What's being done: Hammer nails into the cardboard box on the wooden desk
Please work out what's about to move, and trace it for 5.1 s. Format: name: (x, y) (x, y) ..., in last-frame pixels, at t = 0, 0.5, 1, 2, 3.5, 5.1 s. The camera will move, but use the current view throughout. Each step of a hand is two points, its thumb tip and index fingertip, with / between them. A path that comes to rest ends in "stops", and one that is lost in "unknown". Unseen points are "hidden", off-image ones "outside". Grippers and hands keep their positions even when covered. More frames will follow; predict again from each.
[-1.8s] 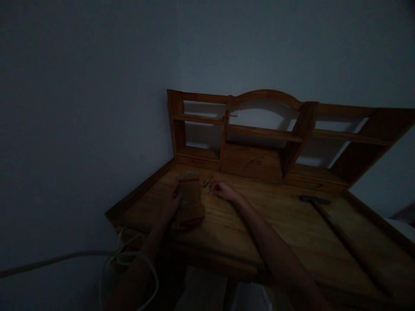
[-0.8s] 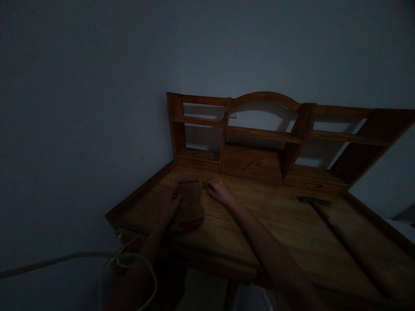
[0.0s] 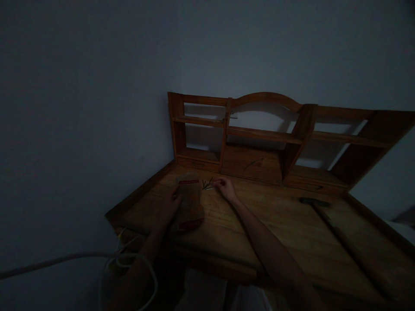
right hand: (214, 183)/(214, 182) (213, 185)/(213, 184) (214, 184)/(211, 183) (211, 190)/(209, 178) (215, 186)/(212, 185) (212, 186)/(213, 186)

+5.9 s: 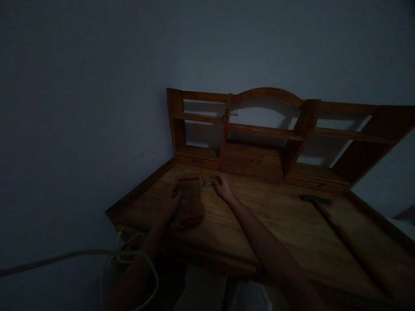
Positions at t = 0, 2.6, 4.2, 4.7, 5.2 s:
right hand: (215, 181)/(214, 179) (213, 186)/(209, 184) (210, 187)/(204, 179) (209, 188)/(205, 183) (209, 188)/(207, 186)

